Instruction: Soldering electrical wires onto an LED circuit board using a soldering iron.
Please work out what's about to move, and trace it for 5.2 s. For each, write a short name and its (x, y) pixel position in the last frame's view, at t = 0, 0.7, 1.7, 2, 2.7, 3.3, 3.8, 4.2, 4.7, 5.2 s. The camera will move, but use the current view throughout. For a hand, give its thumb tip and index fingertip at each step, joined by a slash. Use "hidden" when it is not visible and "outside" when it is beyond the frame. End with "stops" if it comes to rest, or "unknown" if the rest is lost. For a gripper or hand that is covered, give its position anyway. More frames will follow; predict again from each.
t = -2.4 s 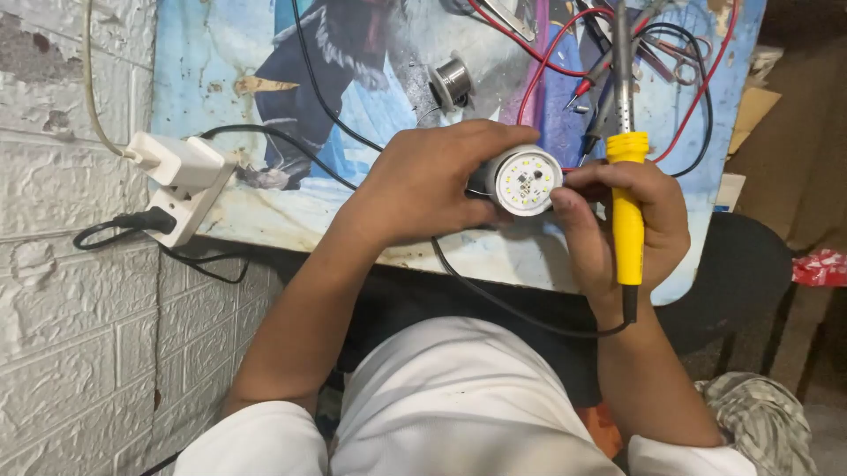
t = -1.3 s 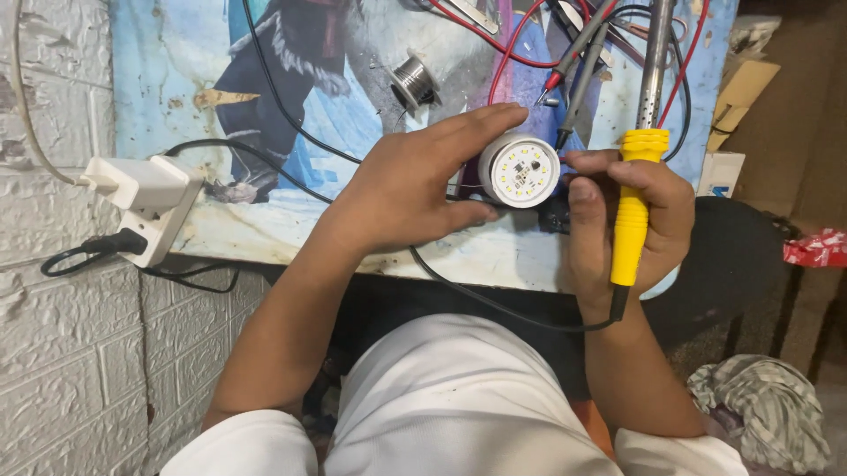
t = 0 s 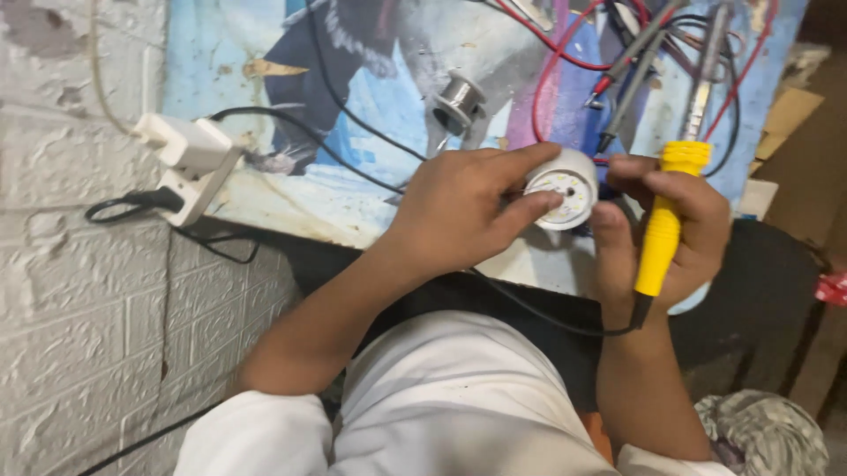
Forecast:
yellow-handled soldering iron: (686, 157) (671, 157) (616, 134) (643, 160) (666, 156) (651, 157) (829, 81) (749, 13) outside (740, 207)
LED bulb base with circuit board: (559, 198) (548, 162) (475, 197) (523, 202) (564, 183) (552, 172) (548, 175) (542, 170) (521, 149) (485, 128)
frosted bulb dome: (572, 164) hidden (525, 129) (511, 77) (505, 10) stops
spool of solder wire: (458, 102) (458, 102) (420, 138) (412, 128) (413, 118) (413, 118) (413, 118) (413, 118) (413, 118) (391, 101)
metal tweezers: (684, 56) (684, 56) (684, 56) (684, 56) (684, 56) (684, 56) (684, 56) (694, 97) (707, 150) (581, 194)
left hand: (555, 199)/(557, 148) (524, 147)/(532, 117) (457, 193)/(466, 170) (505, 204)/(519, 162) (545, 190)/(557, 150) (544, 211)/(553, 135) (547, 216)/(545, 135) (545, 212)/(541, 131) (527, 187)/(521, 112) (499, 164)/(479, 89)
right hand: (609, 210)/(657, 182) (573, 220)/(643, 181) (533, 170)/(573, 158) (575, 201)/(610, 190) (556, 218)/(634, 187) (571, 215)/(611, 187) (715, 110)/(730, 126) (692, 78)/(699, 76) (743, 200)/(767, 201) (625, 235)/(669, 258)

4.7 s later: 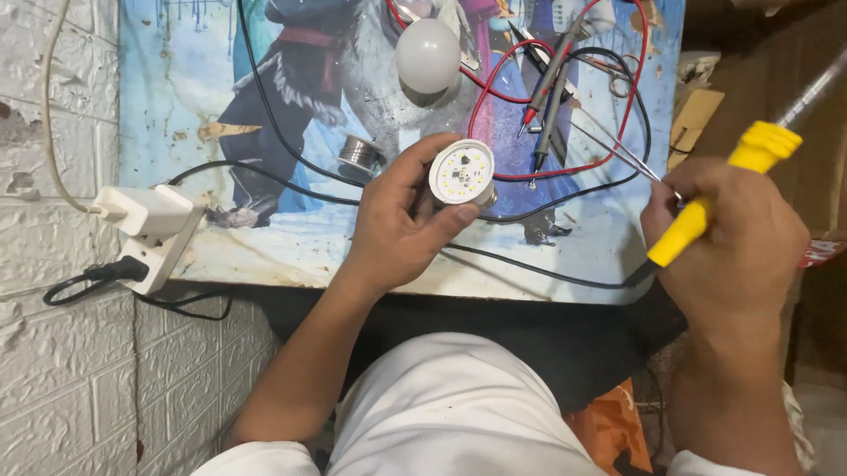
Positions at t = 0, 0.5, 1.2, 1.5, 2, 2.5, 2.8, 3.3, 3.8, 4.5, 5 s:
yellow-handled soldering iron: (768, 143) (656, 197) (599, 184) (589, 173) (610, 176) (596, 174) (558, 160) (551, 151) stops
LED bulb base with circuit board: (462, 173) (426, 159) (442, 172) (432, 165) (421, 162) (421, 165) (430, 169) (443, 176) (446, 177) (449, 180) (473, 132)
spool of solder wire: (359, 156) (337, 145) (344, 145) stops
metal tweezers: (622, 152) (523, 205) (496, 203) (495, 198) (500, 200) (495, 201) (486, 195) (484, 197) (485, 196) (488, 198) (472, 188)
left hand: (473, 206)/(457, 141) (444, 190)/(415, 126) (444, 198)/(426, 137) (426, 191)/(415, 132) (423, 186)/(403, 132) (423, 186)/(403, 133) (420, 192)/(410, 138) (441, 203)/(429, 138) (450, 206)/(429, 136) (451, 213)/(427, 138) (454, 198)/(444, 137)
right hand: (662, 191)/(679, 189) (568, 236)/(608, 251) (527, 228)/(560, 235) (534, 223)/(548, 221) (541, 231)/(567, 231) (542, 230)/(553, 226) (516, 221)/(524, 212) (504, 204)/(514, 195) (507, 202)/(525, 205) (504, 207)/(521, 207) (505, 203)/(518, 202)

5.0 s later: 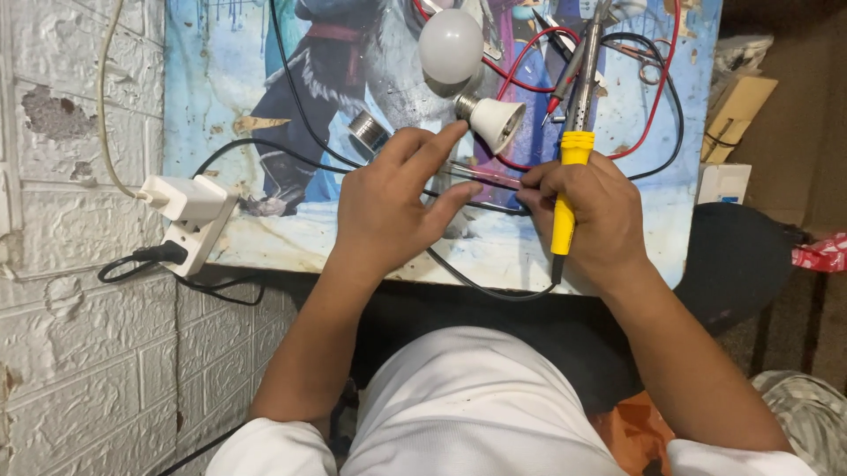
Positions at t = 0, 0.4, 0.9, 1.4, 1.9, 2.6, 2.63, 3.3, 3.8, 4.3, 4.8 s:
yellow-handled soldering iron: (577, 143) (579, 143) (578, 148) (576, 147) (569, 151) (565, 147) (564, 146) (570, 146) (572, 137) (582, 141) (597, 135)
LED bulb base with circuit board: (494, 122) (527, 93) (522, 90) (445, 132) (439, 145) (484, 153) (486, 153) (466, 145) (502, 166) (489, 161) (495, 185)
spool of solder wire: (368, 132) (376, 97) (407, 78) (393, 131) stops
metal tweezers: (492, 178) (506, 183) (508, 182) (498, 174) (496, 173) (512, 178) (512, 179) (504, 174) (514, 176) (523, 178) (530, 173)
left hand: (473, 188)/(464, 127) (518, 147)/(506, 78) (516, 110)/(497, 79) (420, 137)/(430, 109) (410, 154)/(427, 119) (452, 156)/(478, 118) (454, 157)/(479, 118) (444, 147)/(461, 113) (476, 167)/(498, 135) (469, 168)/(487, 131) (469, 178)/(489, 143)
right hand: (527, 195)/(540, 193) (522, 190)/(545, 188) (530, 190)/(548, 197) (529, 195)/(538, 195) (526, 200)/(534, 198) (524, 196)/(530, 191) (524, 195)/(529, 191) (523, 191)/(531, 193) (528, 188)/(533, 187) (530, 185)/(542, 188) (543, 176)/(556, 183)

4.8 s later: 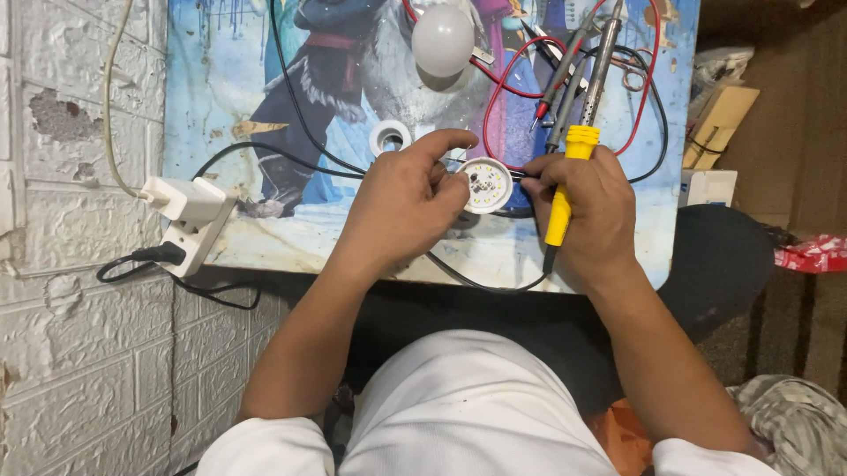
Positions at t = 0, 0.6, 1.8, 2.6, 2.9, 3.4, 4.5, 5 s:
yellow-handled soldering iron: (581, 138) (583, 144) (590, 140) (601, 146) (594, 155) (590, 172) (524, 278) (513, 290)
LED bulb base with circuit board: (483, 185) (473, 172) (474, 150) (474, 150) (474, 150) (474, 150) (470, 145) (464, 148)
left hand: (458, 178)/(477, 146) (446, 178)/(472, 144) (472, 195)/(469, 156) (454, 182)/(445, 136) (447, 171)/(435, 141) (444, 175)/(428, 131) (455, 151)/(430, 151) (410, 183)/(417, 172)
right hand: (530, 178)/(542, 184) (524, 184)/(542, 191) (523, 178)/(547, 190) (524, 193)/(558, 196) (530, 215)/(556, 201) (555, 249)/(566, 197) (497, 323)/(505, 289) (497, 331)/(499, 303)

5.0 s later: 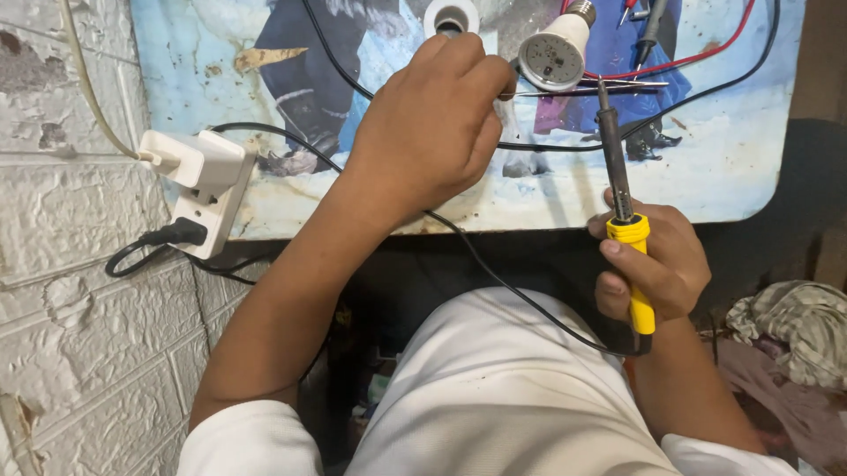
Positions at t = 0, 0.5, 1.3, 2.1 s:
yellow-handled soldering iron: (627, 229) (614, 231) (605, 214) (602, 208)
left hand: (488, 110)/(496, 96) (510, 75)/(511, 69) (511, 72)/(504, 80) (521, 77)/(511, 77)
right hand: (612, 278)/(606, 247) (607, 260)/(615, 258) (593, 249)/(615, 236) (591, 241)/(608, 229)

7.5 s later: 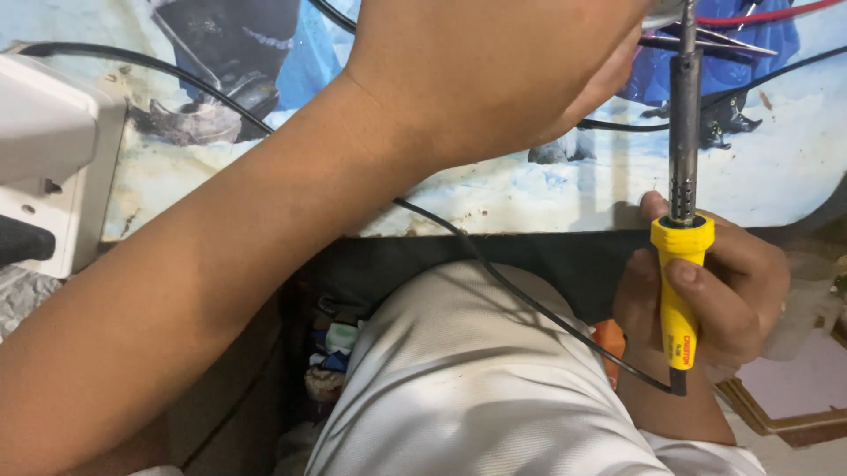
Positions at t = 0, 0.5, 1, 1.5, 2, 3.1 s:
yellow-handled soldering iron: (682, 234) (684, 234) (670, 222) (676, 215) (679, 215) (670, 216)
LED bulb base with circuit board: (666, 8) (666, 8) outside outside stops
right hand: (657, 247)/(687, 265) (658, 251)/(686, 257) (657, 245)/(653, 241) (653, 243)/(682, 242) stops

